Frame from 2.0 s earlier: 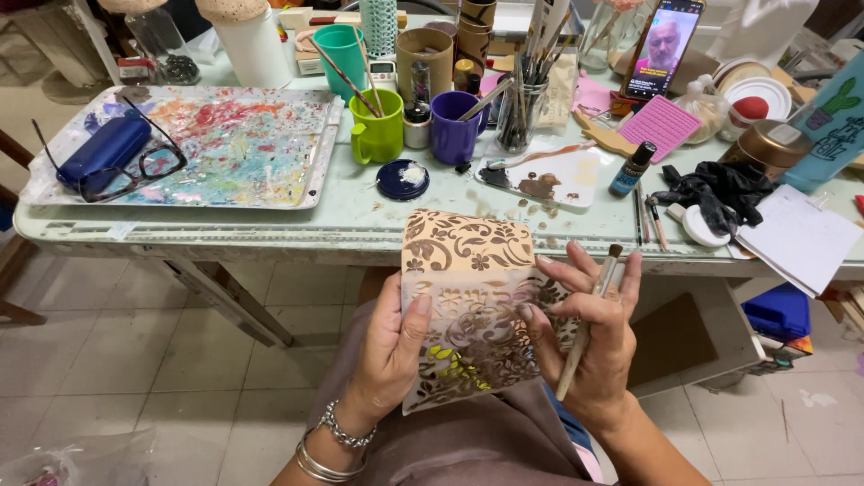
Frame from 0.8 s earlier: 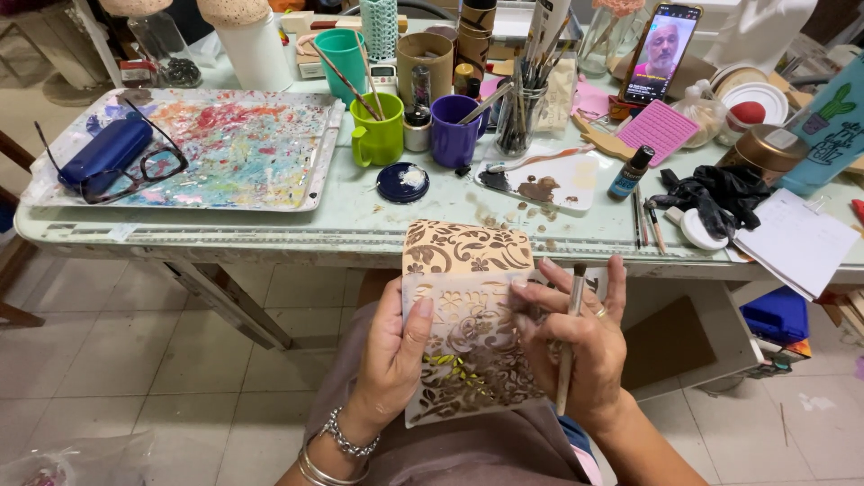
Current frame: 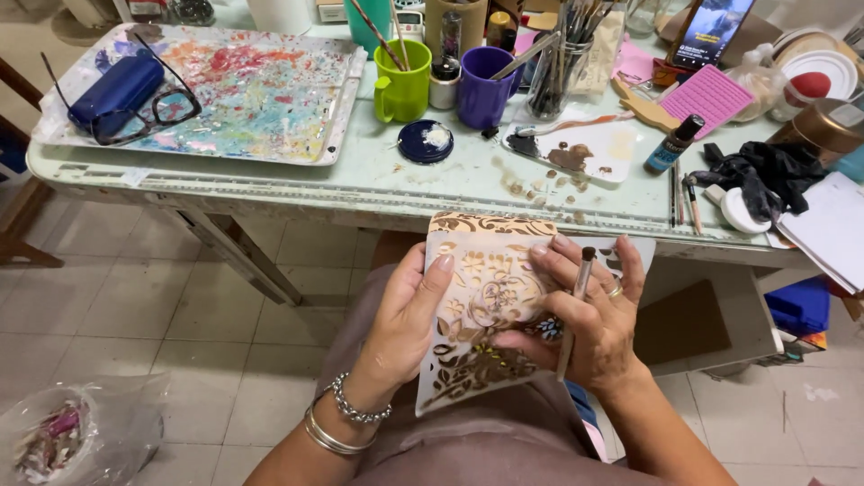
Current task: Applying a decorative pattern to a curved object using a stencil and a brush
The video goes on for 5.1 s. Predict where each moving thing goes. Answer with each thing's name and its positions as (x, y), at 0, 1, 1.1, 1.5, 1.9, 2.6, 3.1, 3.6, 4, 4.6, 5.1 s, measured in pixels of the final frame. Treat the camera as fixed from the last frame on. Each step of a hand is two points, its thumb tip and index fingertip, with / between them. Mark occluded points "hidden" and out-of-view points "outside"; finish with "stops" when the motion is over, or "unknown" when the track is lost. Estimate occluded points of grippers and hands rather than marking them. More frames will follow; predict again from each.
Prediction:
beige patterned flower pot: (491, 270) (491, 300) (490, 301) (494, 311) (494, 319) (533, 280) (589, 253) (538, 243) (509, 273) (499, 273) (502, 264)
translucent floral stencil sheet: (499, 313) (495, 315) (494, 315) (492, 325) (491, 325) (608, 236) (700, 191) (556, 272) (512, 286) (504, 307) (502, 328)
wooden-handled stencil brush: (574, 313) (550, 302) (550, 301) (546, 291) (546, 298) (545, 369) (610, 349) (624, 288) (585, 292) (572, 328) (624, 310)
left hand: (446, 261)/(465, 243) (452, 256)/(480, 258) (452, 256)/(480, 259) (457, 259)/(486, 269) (460, 264)/(491, 273) (413, 264)/(446, 233) (447, 287)/(446, 252) (492, 346)/(424, 238) (452, 328)/(420, 253) (471, 324)/(479, 305) (466, 330)/(468, 320)
right hand: (496, 345)/(547, 302) (487, 360)/(527, 299) (490, 362)/(526, 300) (502, 380)/(527, 289) (504, 376)/(524, 292) (559, 352)/(573, 250) (588, 331)/(582, 224) (531, 318)/(620, 244) (495, 330)/(550, 290) (504, 344)/(519, 319) (527, 326)/(560, 325)

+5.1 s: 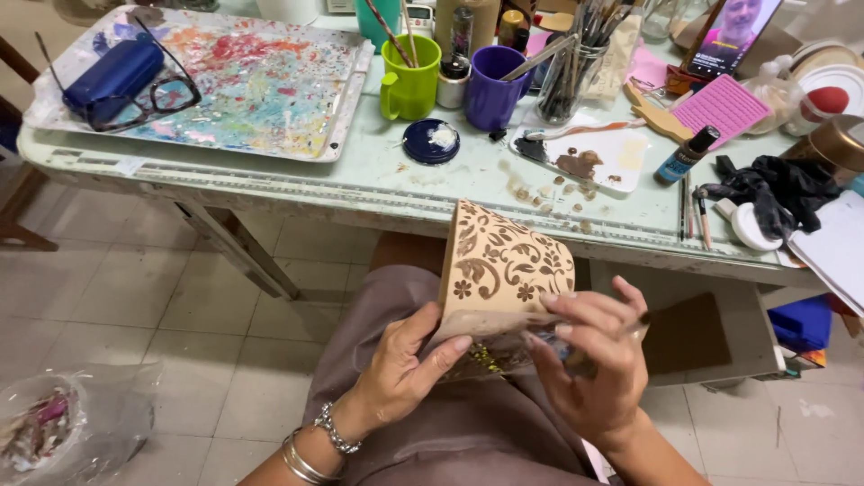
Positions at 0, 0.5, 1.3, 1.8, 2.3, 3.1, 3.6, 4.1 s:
beige patterned flower pot: (505, 273) (516, 285) (506, 289) (508, 293) (510, 296) (490, 288) stops
translucent floral stencil sheet: (502, 340) (510, 353) (504, 354) (506, 353) (506, 351) (496, 351) (497, 361) (503, 360)
wooden-handled stencil brush: (632, 328) (608, 304) (598, 304) (599, 306) (602, 302) (630, 295) stops
left hand: (465, 340)/(467, 329) (471, 350)/(476, 318) (469, 348)/(472, 311) (471, 349)/(472, 314) (458, 353)/(480, 307) (458, 338)/(458, 297) (455, 348)/(452, 305) (458, 347)/(458, 305)
right hand: (528, 339)/(564, 341) (531, 329)/(560, 322) (528, 332)/(558, 326) (529, 332)/(562, 324) (529, 327)/(565, 320) (565, 318)/(594, 291) (564, 329)/(591, 313) (566, 321)/(598, 310)

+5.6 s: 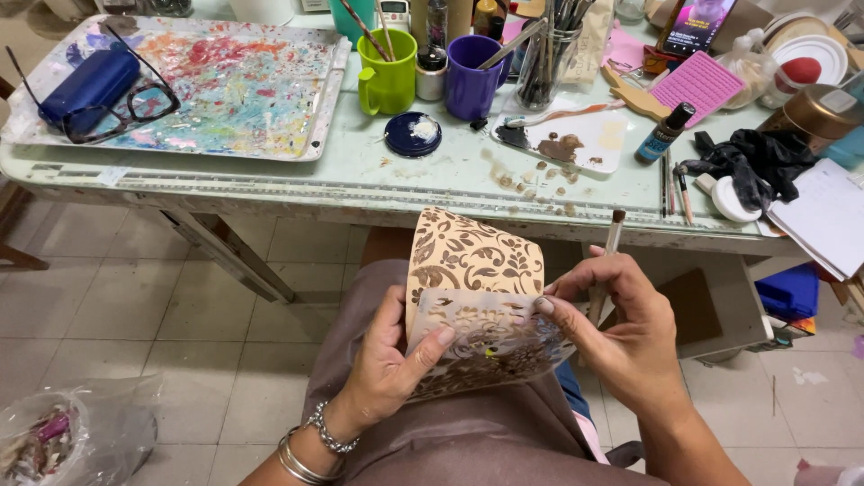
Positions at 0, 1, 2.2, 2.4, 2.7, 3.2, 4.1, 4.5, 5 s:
beige patterned flower pot: (474, 273) (477, 278) (465, 281) (463, 277) (467, 274) (465, 271) (483, 281) (487, 287) (484, 289)
translucent floral stencil sheet: (486, 340) (493, 334) (503, 328) (502, 326) (496, 327) (487, 323) (492, 340) (496, 346) (486, 328)
wooden-handled stencil brush: (603, 273) (606, 267) (640, 292) (679, 327) (567, 377) (551, 362) (567, 341) (576, 339) (552, 299)
left hand: (447, 335)/(437, 300) (451, 339)/(449, 295) (462, 335)/(448, 290) (461, 333)/(445, 292) (462, 339)/(447, 300) (459, 336)/(440, 312) (469, 349)/(438, 335) (470, 356)/(425, 338) (459, 317)/(442, 279)
right hand: (544, 304)/(570, 294) (547, 301)/(570, 290) (564, 337)/(625, 266) (569, 407)/(652, 282) (497, 346)/(528, 358) (485, 343)/(533, 358) (516, 320)/(556, 337) (521, 315)/(565, 329) (498, 289)/(534, 293)

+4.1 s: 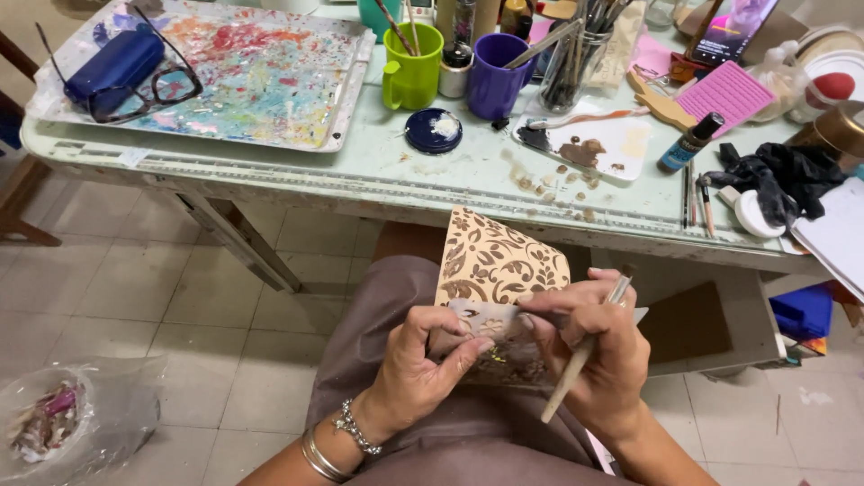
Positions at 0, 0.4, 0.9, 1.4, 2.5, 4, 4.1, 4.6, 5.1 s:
beige patterned flower pot: (502, 281) (505, 287) (499, 289) (503, 255) (544, 248) (525, 242) (525, 241) (531, 237) (533, 239)
translucent floral stencil sheet: (508, 340) (511, 346) (500, 329) (512, 295) (543, 325) stops
wooden-handled stencil brush: (586, 346) (595, 344) (569, 303) (574, 265) (640, 296) (666, 282) (663, 284) (660, 286) (667, 289)
left hand: (483, 348)/(453, 332) (482, 355)/(439, 335) (473, 315)/(456, 277) (487, 314)/(456, 280) (530, 312)/(525, 269) (509, 300)/(504, 261) (510, 299)/(504, 260) (514, 295)/(508, 255) (519, 301)/(510, 264)
right hand: (535, 322)/(575, 341) (540, 317)/(585, 333) (514, 290)/(550, 296) (528, 261)/(566, 260) (578, 277)/(621, 282) (601, 288)/(651, 270) (599, 284)/(648, 271) (602, 276)/(648, 279) (605, 281)/(659, 284)

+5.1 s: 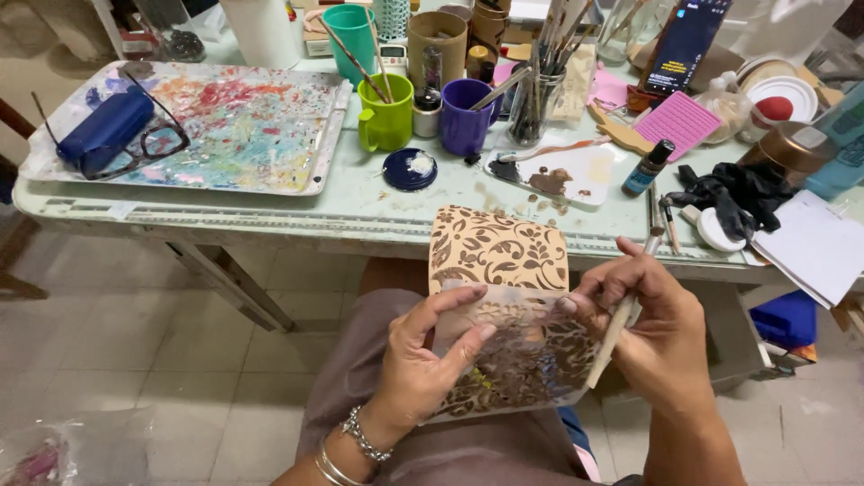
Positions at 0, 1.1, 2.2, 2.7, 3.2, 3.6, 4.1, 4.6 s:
wooden-handled stencil brush: (624, 311) (599, 360) (588, 351) (591, 387) (637, 396) (596, 384) (585, 392) (587, 396)
left hand: (490, 331)/(479, 295) (496, 342)/(485, 295) (494, 342)/(480, 298) (496, 346)/(489, 319) (492, 347)/(490, 308) (496, 355)/(494, 313) stops
right hand: (568, 306)/(616, 307) (534, 334)/(572, 328) (527, 327)/(558, 325) (565, 366)/(572, 344) (567, 355)/(563, 351) (542, 356)/(539, 344) (535, 356)/(531, 343) (530, 359)/(532, 353)

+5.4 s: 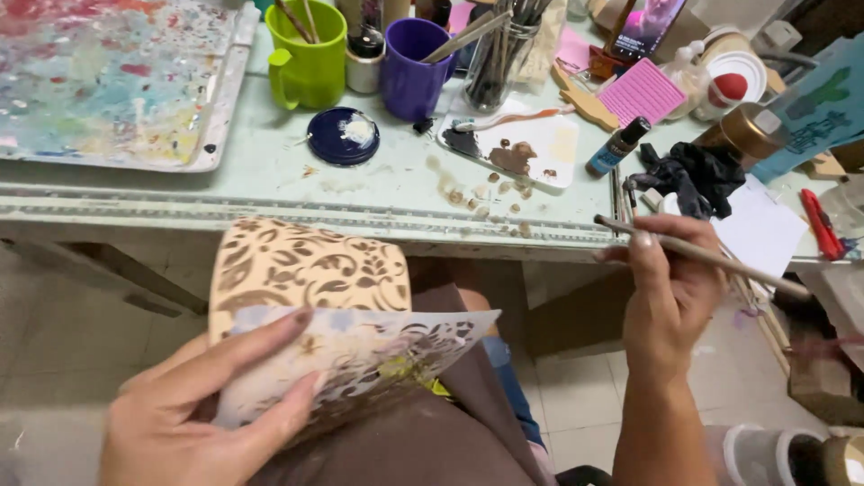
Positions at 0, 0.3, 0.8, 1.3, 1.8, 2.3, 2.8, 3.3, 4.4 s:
beige patterned flower pot: (311, 297) (279, 290) (294, 287) (313, 290) (314, 291) (317, 291) (314, 289) (316, 289) (363, 276)
translucent floral stencil sheet: (344, 364) (317, 351) (329, 344) (341, 348) (345, 350) (345, 350) (344, 348) (345, 346) (392, 335)
wooden-handled stencil brush: (699, 254) (576, 180) (491, 172) (473, 158) (477, 162) (549, 123) (543, 125) (532, 153) (550, 158)
left hand: (316, 383)/(304, 317) (290, 373)/(290, 300) (298, 362)/(298, 302) (320, 366)/(310, 314) (309, 372)/(314, 309) (318, 375)/(327, 315) (316, 368)/(319, 310) (319, 368)/(321, 312) (365, 349)/(358, 292)
right hand: (645, 233)/(639, 227) (551, 182)/(547, 188) (468, 177)/(470, 184) (456, 161)/(458, 173) (464, 162)/(463, 170) (533, 125)/(533, 132) (527, 125)/(528, 131) (515, 160)/(514, 164) (530, 161)/(531, 173)

